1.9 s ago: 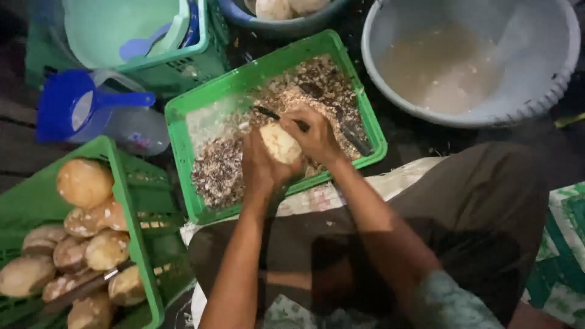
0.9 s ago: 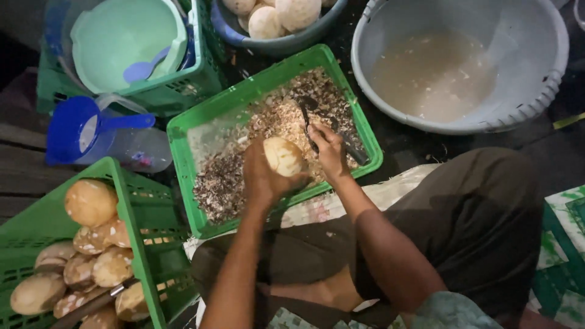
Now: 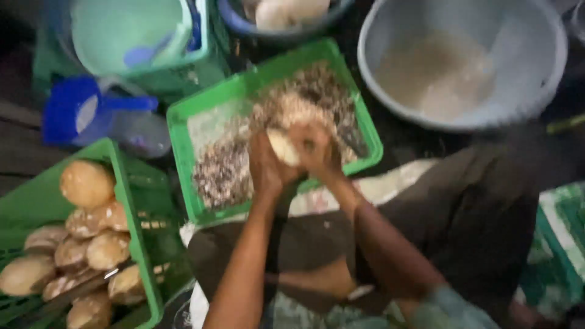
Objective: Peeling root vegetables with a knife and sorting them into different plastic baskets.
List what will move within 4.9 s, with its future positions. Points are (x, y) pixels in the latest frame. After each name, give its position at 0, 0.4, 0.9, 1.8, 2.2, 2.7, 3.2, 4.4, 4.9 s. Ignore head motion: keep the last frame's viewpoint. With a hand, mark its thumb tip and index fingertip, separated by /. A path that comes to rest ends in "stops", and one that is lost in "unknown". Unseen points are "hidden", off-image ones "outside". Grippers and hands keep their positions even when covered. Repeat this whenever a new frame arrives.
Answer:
small black peeling knife: (292, 137) (299, 131) (290, 130) (303, 130) (293, 137) (294, 130) (285, 129) (292, 136) (309, 125)
left hand: (306, 169)/(275, 139) (310, 175)/(270, 134) (304, 163)/(263, 135) (306, 173)/(265, 136) (313, 178)/(267, 129) (304, 177)/(265, 136) (311, 172)/(269, 131) (308, 173)/(274, 134) (298, 188)/(271, 127)
right hand: (289, 146)/(291, 146) (296, 138)/(295, 138) (288, 135)/(287, 133) (307, 131)/(307, 132) (298, 143)/(299, 141) (294, 134)/(293, 136) (282, 134)/(280, 132) (295, 141)/(290, 136) (313, 127)/(309, 129)

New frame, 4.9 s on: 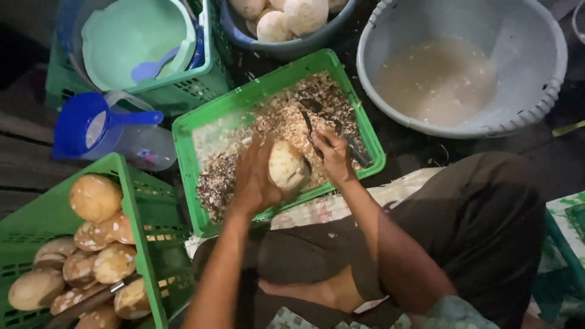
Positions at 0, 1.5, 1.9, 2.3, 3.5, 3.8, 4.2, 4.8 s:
small black peeling knife: (311, 131) (304, 139) (305, 143) (282, 144) (289, 141) (271, 153) (311, 128) (265, 167)
left hand: (300, 194)/(273, 133) (305, 173)/(259, 145) (304, 186)/(277, 146) (309, 175)/(277, 143) (309, 175)/(270, 142) (302, 170)/(278, 147) (302, 181)/(272, 144) (314, 178)/(272, 142)
right hand: (315, 133)/(310, 135) (306, 142)/(306, 145) (307, 146)/(305, 148) (279, 147)/(279, 144) (290, 145)/(287, 145) (267, 156)/(273, 150) (312, 135)/(311, 136) (270, 168)/(272, 164)

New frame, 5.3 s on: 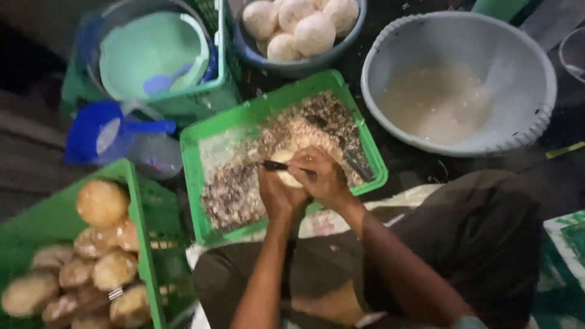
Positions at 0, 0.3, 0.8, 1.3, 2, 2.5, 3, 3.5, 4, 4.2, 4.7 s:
small black peeling knife: (284, 167) (303, 157) (317, 149) (271, 165) (290, 167) (324, 144) (277, 165) (296, 160) (328, 150) (332, 145) (288, 154)
left hand: (300, 170)/(286, 162) (318, 178)/(275, 155) (295, 205)/(281, 148) (294, 185)/(276, 165) (308, 189)/(275, 159) (309, 185)/(273, 161) (314, 189)/(287, 158) (314, 164)/(274, 151) (315, 194)/(285, 147) (309, 195)/(278, 153) (313, 190)/(286, 162)
right hand: (289, 171)/(288, 167) (302, 159)/(302, 157) (321, 153)/(319, 154) (284, 169)/(289, 168) (291, 171)/(289, 163) (329, 148)/(324, 150) (283, 167)/(285, 166) (298, 162)/(301, 164) (333, 144)/(327, 150) (340, 142)/(334, 148) (294, 158)/(294, 157)

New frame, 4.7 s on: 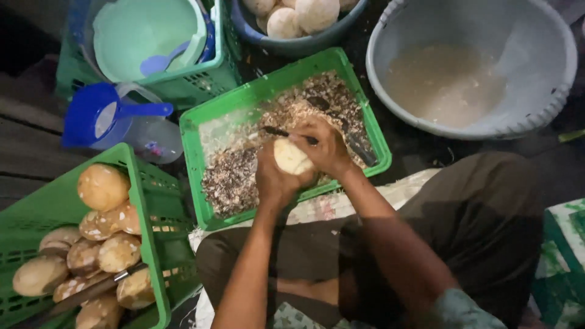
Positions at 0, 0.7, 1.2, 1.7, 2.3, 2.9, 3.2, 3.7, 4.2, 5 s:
pale peeled round vegetable: (292, 156) (294, 151) (287, 156) (304, 136) (441, 47) (445, 30) (445, 30) (429, 15) (443, 44) (419, 16)
small black peeling knife: (287, 134) (313, 129) (328, 131) stops
left hand: (313, 172)/(285, 143) (315, 166)/(277, 133) (286, 137)/(279, 136) (279, 132)/(281, 135) (209, 187)/(185, 165) (210, 181)/(186, 163) (203, 185)/(182, 163) (212, 185)/(190, 165) (218, 181)/(199, 162) (221, 180)/(201, 161)
right hand: (292, 139)/(293, 138) (317, 130)/(313, 131) (319, 143)/(305, 124) (306, 148)/(320, 106) (435, 67)/(460, 18) (487, 73)/(488, 76) (498, 35)/(499, 36) (435, 51)/(454, 1) (445, 51)/(456, 21) (429, 42)/outside

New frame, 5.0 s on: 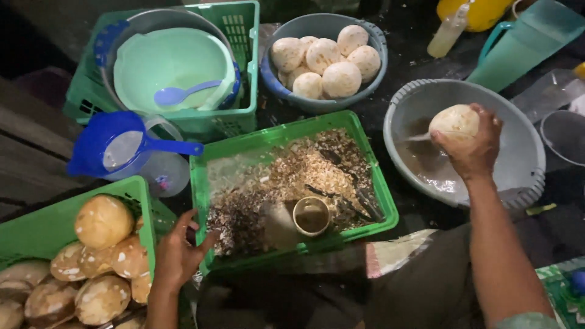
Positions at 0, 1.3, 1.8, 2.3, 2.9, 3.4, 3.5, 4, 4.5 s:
pale peeled round vegetable: (455, 127) (457, 125) (465, 120) (426, 117) outside (305, 12) stops
left hand: (215, 237)/(195, 213) (223, 248)/(203, 218) (223, 249)/(205, 220) (220, 253)/(207, 220) unknown
right hand: (437, 135)/(470, 107) (490, 113)/(468, 108) (507, 116)/(481, 105) (450, 112)/(429, 103) outside (334, 19)/(335, 7) (352, 58)/(351, 47) (417, 186)/(417, 181) (409, 166)/(412, 159)

